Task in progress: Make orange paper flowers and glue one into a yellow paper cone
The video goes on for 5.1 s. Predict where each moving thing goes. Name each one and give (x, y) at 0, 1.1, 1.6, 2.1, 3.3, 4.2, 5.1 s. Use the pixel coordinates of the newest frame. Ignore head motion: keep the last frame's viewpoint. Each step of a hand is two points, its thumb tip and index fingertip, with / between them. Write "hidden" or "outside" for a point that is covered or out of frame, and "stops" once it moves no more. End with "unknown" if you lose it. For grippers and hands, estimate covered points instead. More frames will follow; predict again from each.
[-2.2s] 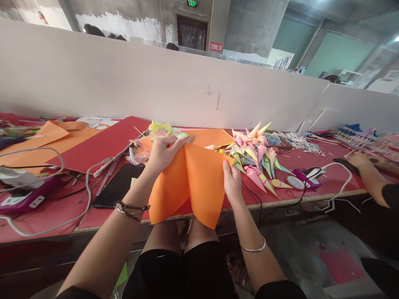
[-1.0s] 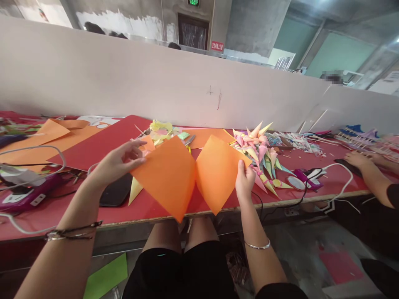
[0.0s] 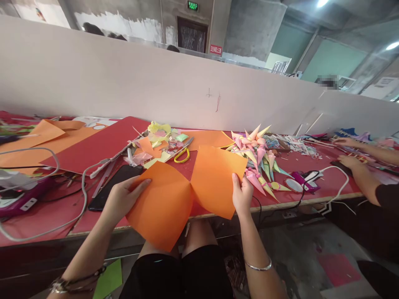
orange paper half sheet: (160, 204) (148, 167) (156, 150) hidden (182, 153) stops
flat orange paper rectangle: (206, 179) (225, 172) (214, 174) (194, 193) (186, 186) (194, 190) (192, 196)
creased orange paper piece: (229, 184) (245, 172) (236, 181) (222, 173) (188, 188) (194, 190) (192, 196)
left hand: (151, 182)/(151, 181) (126, 173)/(128, 170) (147, 162)/(137, 149) unknown
right hand: (234, 175)/(230, 175) (251, 176)/(246, 174) (238, 186)/(235, 183) (224, 186)/(224, 185) (205, 207)/(190, 184) (202, 175)/(199, 175) (206, 170)/(207, 181)

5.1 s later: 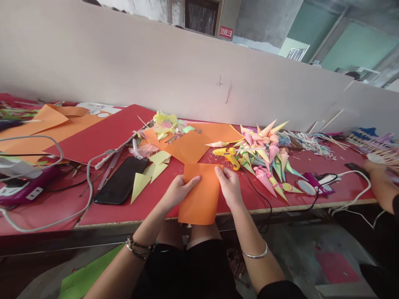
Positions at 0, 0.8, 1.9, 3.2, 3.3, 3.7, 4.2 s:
flat orange paper rectangle: (201, 194) (198, 199) (196, 192) (201, 206) (198, 203) (194, 201) (193, 212)
creased orange paper piece: (201, 194) (198, 199) (196, 192) (201, 206) (198, 203) (194, 201) (193, 212)
left hand: (202, 177)/(201, 185) (202, 180)/(199, 189) (197, 182)/(197, 188) (195, 181)/(184, 194) (191, 181)/(181, 193) (183, 181)/(179, 190) (194, 185)/(189, 191)
right hand: (216, 168)/(216, 178) (218, 168)/(223, 180) (213, 176)/(211, 189) (207, 183)/(205, 188) (217, 182)/(215, 187) (218, 177)/(214, 176) (198, 186)/(198, 192)

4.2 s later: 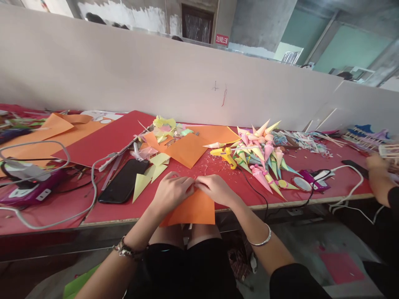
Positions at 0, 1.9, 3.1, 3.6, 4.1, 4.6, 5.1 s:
flat orange paper rectangle: (191, 208) (196, 200) (197, 196) (201, 180) (189, 196) (191, 199) (180, 199)
creased orange paper piece: (191, 208) (196, 200) (196, 196) (201, 180) (194, 197) (195, 199) (211, 190)
left hand: (192, 183)/(188, 189) (186, 186)/(182, 195) (188, 180)/(189, 184) (180, 182)/(184, 175) (192, 183)/(194, 187) (193, 183)/(196, 185) (168, 185)/(165, 187)

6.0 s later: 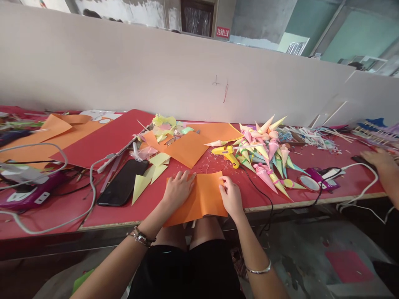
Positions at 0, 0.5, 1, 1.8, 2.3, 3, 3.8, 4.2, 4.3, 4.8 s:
orange paper half sheet: (189, 149) (189, 149) (189, 149) (189, 149) (189, 149) (189, 149) (193, 137) (195, 134) stops
flat orange paper rectangle: (185, 206) (187, 203) (183, 202) (169, 184) stops
creased orange paper piece: (211, 194) (218, 198) (226, 197) (212, 192) (210, 194) (207, 192) (205, 191) (206, 192) (206, 194) (204, 194)
left hand: (193, 182)/(195, 174) (192, 182)/(195, 174) (189, 180)/(194, 172) (199, 209)/(204, 185) (200, 208)/(203, 184) (183, 156)/(179, 147) unknown
right hand: (222, 185)/(218, 180) (231, 190)/(225, 189) (239, 190)/(234, 191) (226, 200)/(218, 199) (226, 203)/(220, 205) (212, 191)/(214, 195) (212, 188)/(213, 192) (212, 190)/(214, 193) (213, 190)/(214, 194) (210, 195)/(211, 198)

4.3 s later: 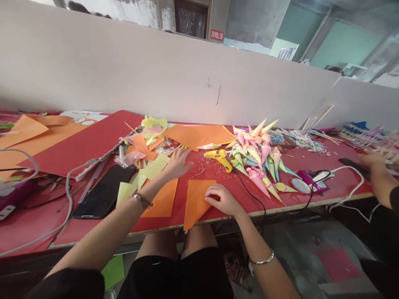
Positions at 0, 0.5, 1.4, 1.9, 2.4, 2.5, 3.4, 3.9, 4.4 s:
left hand: (191, 164)/(191, 152) (190, 221)/(193, 188) (192, 212)/(194, 184) unknown
right hand: (205, 197)/(206, 201) (201, 202)/(203, 206) (194, 190)/(197, 194) (194, 189)/(197, 193) (195, 189)/(197, 192) (196, 189)/(197, 192) (193, 204)/(188, 206) (214, 205)/(208, 198) (206, 216)/(204, 198)

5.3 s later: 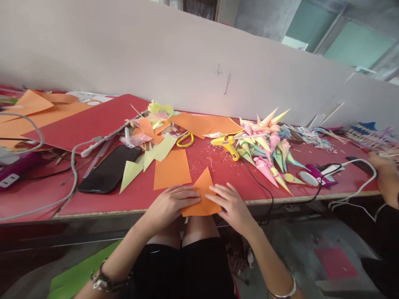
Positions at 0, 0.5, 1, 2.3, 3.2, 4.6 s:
creased orange paper piece: (203, 195) (199, 189) (198, 189) (197, 189) (198, 188) (208, 182)
left hand: (188, 203)/(202, 201) (187, 201)/(187, 204) (184, 196)/(174, 203) (170, 218)/(181, 201) (169, 214)/(180, 202) (204, 187)/(204, 177)
right hand: (218, 205)/(205, 196) (205, 200)/(205, 201) (205, 192)/(211, 197) (208, 190)/(212, 192) (216, 209)/(212, 200) (216, 168)/(213, 171)

